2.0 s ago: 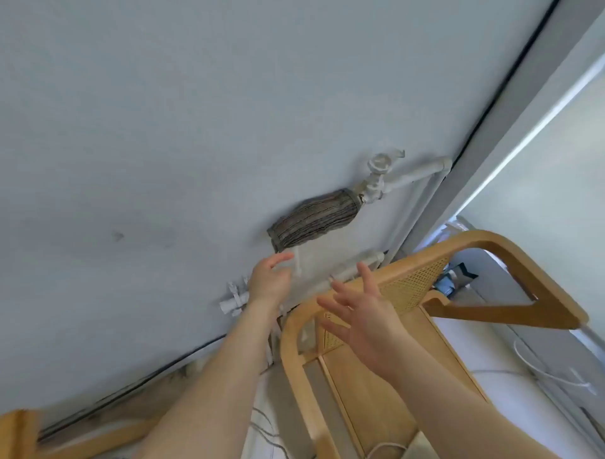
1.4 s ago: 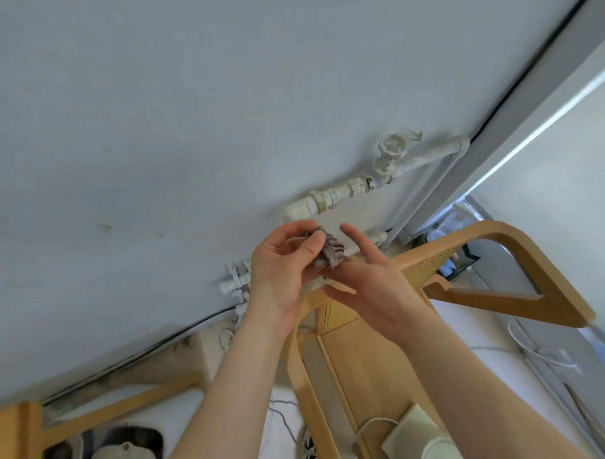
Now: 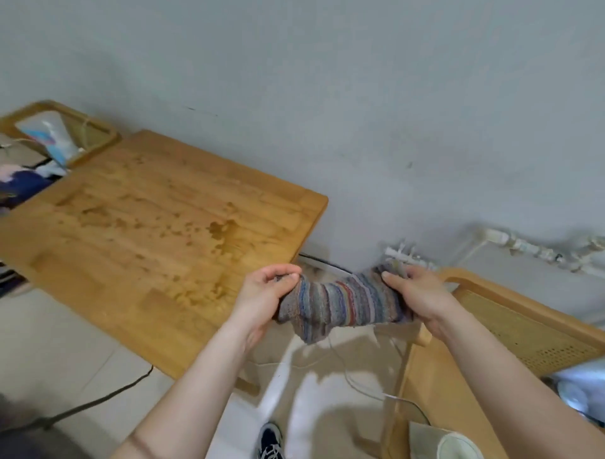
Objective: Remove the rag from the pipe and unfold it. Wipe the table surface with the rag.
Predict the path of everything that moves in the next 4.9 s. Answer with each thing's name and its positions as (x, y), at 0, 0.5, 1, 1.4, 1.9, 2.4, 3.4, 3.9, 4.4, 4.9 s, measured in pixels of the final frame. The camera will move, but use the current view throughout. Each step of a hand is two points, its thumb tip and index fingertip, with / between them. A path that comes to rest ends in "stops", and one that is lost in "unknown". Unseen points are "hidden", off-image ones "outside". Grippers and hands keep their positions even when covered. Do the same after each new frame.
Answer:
gray striped rag: (342, 303) (229, 325) (188, 332) (139, 335) (99, 295) (116, 299) (170, 311) (75, 276) (34, 245) (25, 234)
left hand: (298, 278)/(302, 275) (197, 337)/(188, 343) (126, 319)/(132, 332) (96, 323)/(103, 325) (54, 293)/(53, 299) (83, 303)/(91, 287) (83, 279)/(77, 271) outside/(7, 259) outside outside
right hand: (377, 272)/(379, 277) (264, 306)/(266, 307) (218, 293)/(222, 298) (158, 330)/(156, 311) (83, 333)/(91, 313) (97, 330)/(107, 307) (132, 325)/(142, 304) (36, 286)/(46, 269) outside/(8, 233) outside

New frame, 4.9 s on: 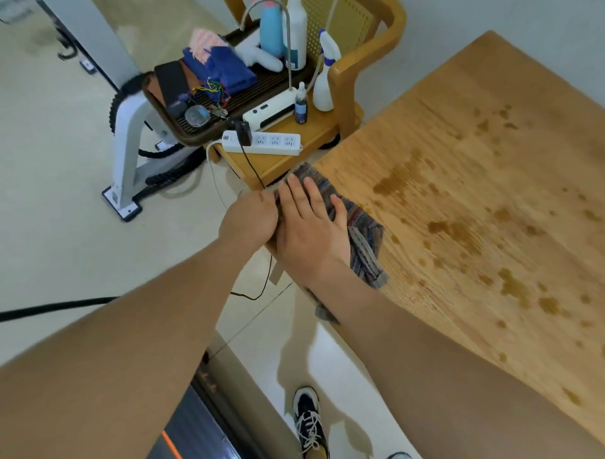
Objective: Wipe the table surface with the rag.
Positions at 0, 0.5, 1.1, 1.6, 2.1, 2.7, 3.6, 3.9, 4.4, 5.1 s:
gray striped rag: (329, 237) (330, 226) (354, 190) (381, 172) (364, 212) (390, 184) (438, 176) (417, 184) (348, 236) (412, 299)
left hand: (251, 186)/(263, 199) (274, 190)/(277, 197) (304, 152)/(307, 173) (332, 140)/(333, 165) (359, 129)/(362, 143) (355, 134)/(358, 147) (359, 131)/(357, 142) (358, 132)/(356, 144) (359, 131)/(351, 147) (358, 130)/(345, 141)
right hand: (275, 221)/(287, 178) (290, 200)/(294, 168) (319, 153)/(337, 123) (371, 130)/(400, 113) (365, 173)/(406, 168) (375, 150)/(392, 129) (439, 134)/(470, 127) (414, 145)/(441, 136) (338, 199)/(368, 185) (416, 250)/(461, 247)

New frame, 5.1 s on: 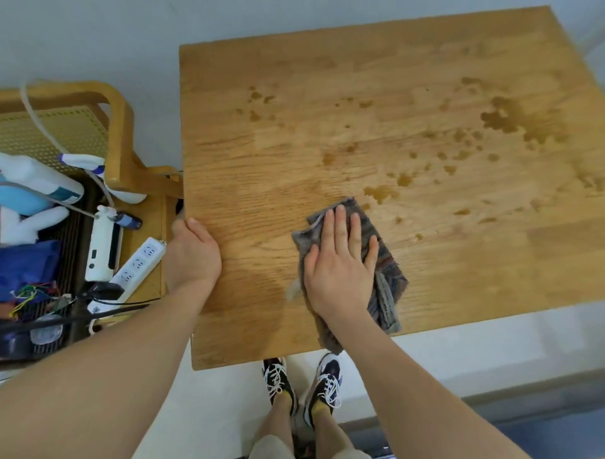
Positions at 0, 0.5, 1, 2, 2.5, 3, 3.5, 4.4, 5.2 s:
gray striped rag: (348, 273) (304, 255) (253, 221) (277, 131) (276, 106) (251, 89) (229, 76) (289, 89) (276, 216)
left hand: (186, 218)/(188, 228) (189, 218)/(194, 233) (178, 140)/(190, 152) (171, 125)/(196, 148) (174, 129)/(198, 153) (175, 130)/(200, 156) (176, 130)/(199, 150) (176, 125)/(196, 147) (184, 126)/(179, 127)
right hand: (315, 244)/(334, 210) (268, 230)/(280, 197) (223, 195)/(236, 165) (248, 111)/(254, 88) (246, 84)/(250, 64) (217, 76)/(215, 56) (189, 62)/(190, 43) (258, 67)/(263, 48) (249, 193)/(261, 166)

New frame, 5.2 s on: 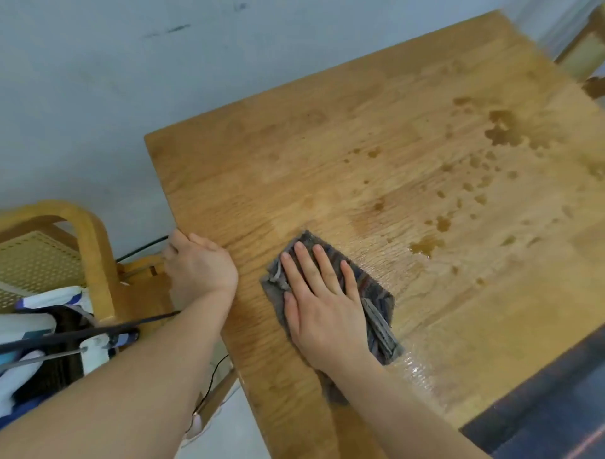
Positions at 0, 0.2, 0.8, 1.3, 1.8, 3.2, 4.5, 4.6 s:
gray striped rag: (331, 310) (393, 352) (430, 385) (424, 382) (357, 344) (365, 310) (370, 255) (416, 224)
left hand: (187, 235)/(175, 233) (195, 236)/(170, 222) (272, 272)/(253, 239) (274, 273)/(254, 241) stops
right hand: (291, 292)/(292, 255) (356, 321)/(366, 284) (395, 344)/(420, 307) (383, 348)/(395, 306) (316, 333)/(318, 290) (324, 300)/(317, 261) (332, 244)/(320, 210) (381, 204)/(382, 172)

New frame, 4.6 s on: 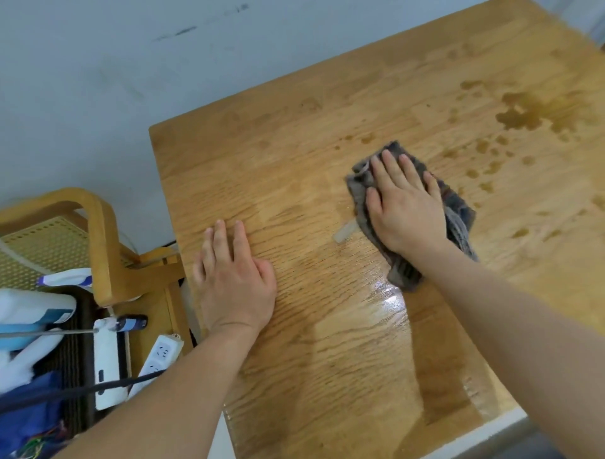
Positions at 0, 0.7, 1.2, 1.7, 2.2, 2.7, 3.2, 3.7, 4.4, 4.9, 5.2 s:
gray striped rag: (409, 212) (320, 245) (324, 230) (313, 170) (262, 136) (201, 149) (252, 162) (264, 119) (294, 118) (321, 135) (345, 188)
left hand: (254, 257)/(234, 221) (254, 261)/(236, 228) (187, 181)/(161, 172) (171, 178)/(158, 182) (174, 178)/(161, 180) (177, 179)/(161, 179) (173, 177)/(158, 177) (173, 177)/(155, 176) (267, 177)/(242, 155) stops
right hand: (370, 190)/(373, 158) (277, 237)/(269, 205) (285, 210)/(288, 179) (285, 144)/(297, 119) (224, 118)/(230, 93) (160, 137)/(157, 118) (217, 147)/(220, 121) (230, 100)/(237, 83) (262, 108)/(263, 85) (286, 126)/(283, 102) (309, 180)/(306, 151)

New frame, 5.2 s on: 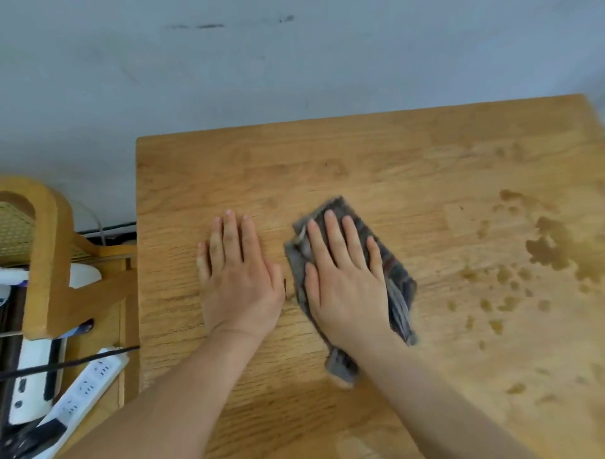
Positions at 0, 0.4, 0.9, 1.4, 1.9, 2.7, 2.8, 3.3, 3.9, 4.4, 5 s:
gray striped rag: (349, 286) (329, 166) (368, 183) (350, 233) (375, 172) (364, 223) (360, 304) (387, 254) (385, 275) (404, 362) (446, 444)
left hand: (267, 254)/(241, 214) (267, 253)/(241, 214) (266, 252)/(242, 214) (263, 253)/(240, 216) (263, 251)/(236, 216) (260, 254)/(245, 221) (262, 256)/(246, 223) (314, 264)/(300, 228) (325, 260)/(315, 227) (330, 261)/(318, 226) (390, 342)/(384, 298)
right hand: (311, 264)/(316, 224) (296, 145)/(302, 115) (337, 160)/(341, 129) (309, 219)/(301, 185) (339, 154)/(339, 125) (331, 204)/(333, 169) (319, 288)/(318, 247) (354, 237)/(355, 201) (360, 251)/(365, 216) (377, 336)/(389, 294) (428, 403)/(457, 365)

